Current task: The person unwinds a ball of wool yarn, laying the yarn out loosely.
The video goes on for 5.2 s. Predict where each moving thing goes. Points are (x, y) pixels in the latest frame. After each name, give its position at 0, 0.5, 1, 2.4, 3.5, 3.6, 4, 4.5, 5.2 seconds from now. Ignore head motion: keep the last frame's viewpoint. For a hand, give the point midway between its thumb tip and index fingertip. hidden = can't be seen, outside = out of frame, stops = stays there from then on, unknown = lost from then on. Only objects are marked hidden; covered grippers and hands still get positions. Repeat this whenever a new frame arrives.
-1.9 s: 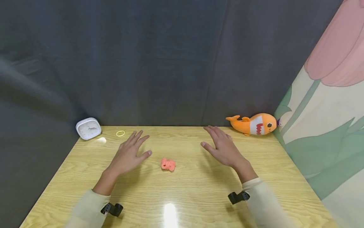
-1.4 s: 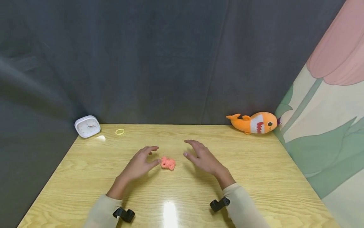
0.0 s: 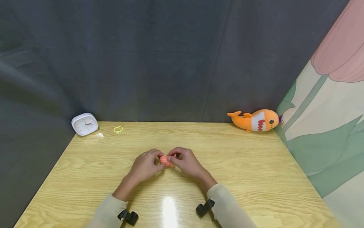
coral pink yarn ball: (167, 161) (167, 162) (168, 156) (158, 147) (145, 143) stops
left hand: (169, 162) (168, 162) (168, 159) (158, 149) (146, 146) (146, 146) (144, 145) (144, 144) (147, 147)
right hand: (171, 158) (176, 156) (187, 156) (226, 143) (260, 135) (264, 134) (283, 134) (316, 139) (288, 145)

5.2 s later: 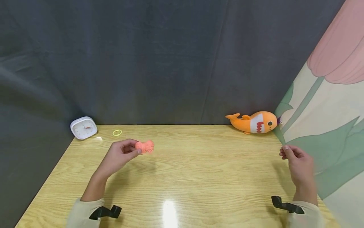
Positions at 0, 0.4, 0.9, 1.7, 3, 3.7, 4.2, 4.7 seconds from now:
coral pink yarn ball: (144, 147) (149, 150) (151, 152) (151, 151) (153, 148) (150, 146) stops
left hand: (146, 149) (149, 152) (152, 154) (152, 154) (153, 151) (151, 149) stops
right hand: (287, 146) (278, 156) (282, 145) (219, 142) (166, 163) (173, 166) (188, 157) (202, 149)

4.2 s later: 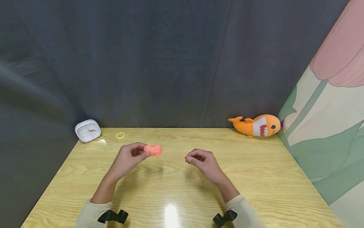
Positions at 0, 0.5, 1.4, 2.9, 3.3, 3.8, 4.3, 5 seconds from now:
coral pink yarn ball: (152, 150) (152, 150) (147, 146) (141, 143) (139, 143) (139, 142) (141, 144) (143, 144)
left hand: (154, 152) (153, 151) (148, 147) (142, 145) (141, 143) (141, 144) (143, 145) (144, 146)
right hand: (190, 160) (204, 152) (230, 140) (277, 134) (290, 137) (280, 150) (270, 155) (236, 145)

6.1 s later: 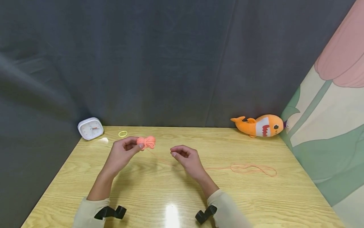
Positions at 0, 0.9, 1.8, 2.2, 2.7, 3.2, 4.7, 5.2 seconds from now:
right hand: (176, 152) (172, 156) (211, 140) (221, 136) (238, 130) (254, 129) (278, 133) (274, 135)

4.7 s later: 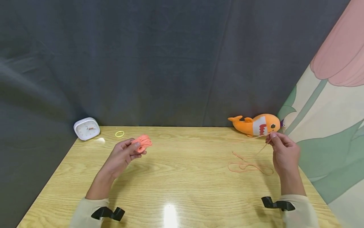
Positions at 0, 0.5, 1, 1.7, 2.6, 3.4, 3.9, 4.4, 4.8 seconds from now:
coral pink yarn ball: (142, 143) (141, 146) (140, 149) (140, 150) (128, 143) (121, 140) (127, 142) (133, 142) (132, 142)
left hand: (146, 144) (149, 145) (150, 146) (150, 150) (138, 142) (132, 138) (138, 139) (143, 141) (143, 139)
right hand: (274, 133) (271, 134) (270, 135) (276, 135) (285, 145) (278, 151) (264, 148) (223, 139) (194, 141)

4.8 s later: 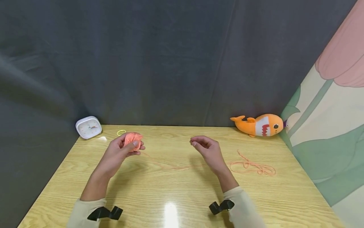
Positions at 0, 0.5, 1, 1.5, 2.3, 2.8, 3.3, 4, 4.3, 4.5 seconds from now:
right hand: (196, 142) (165, 151) (156, 159) (174, 151) (192, 144) (199, 143) (211, 144) (228, 140) (235, 140) (240, 141)

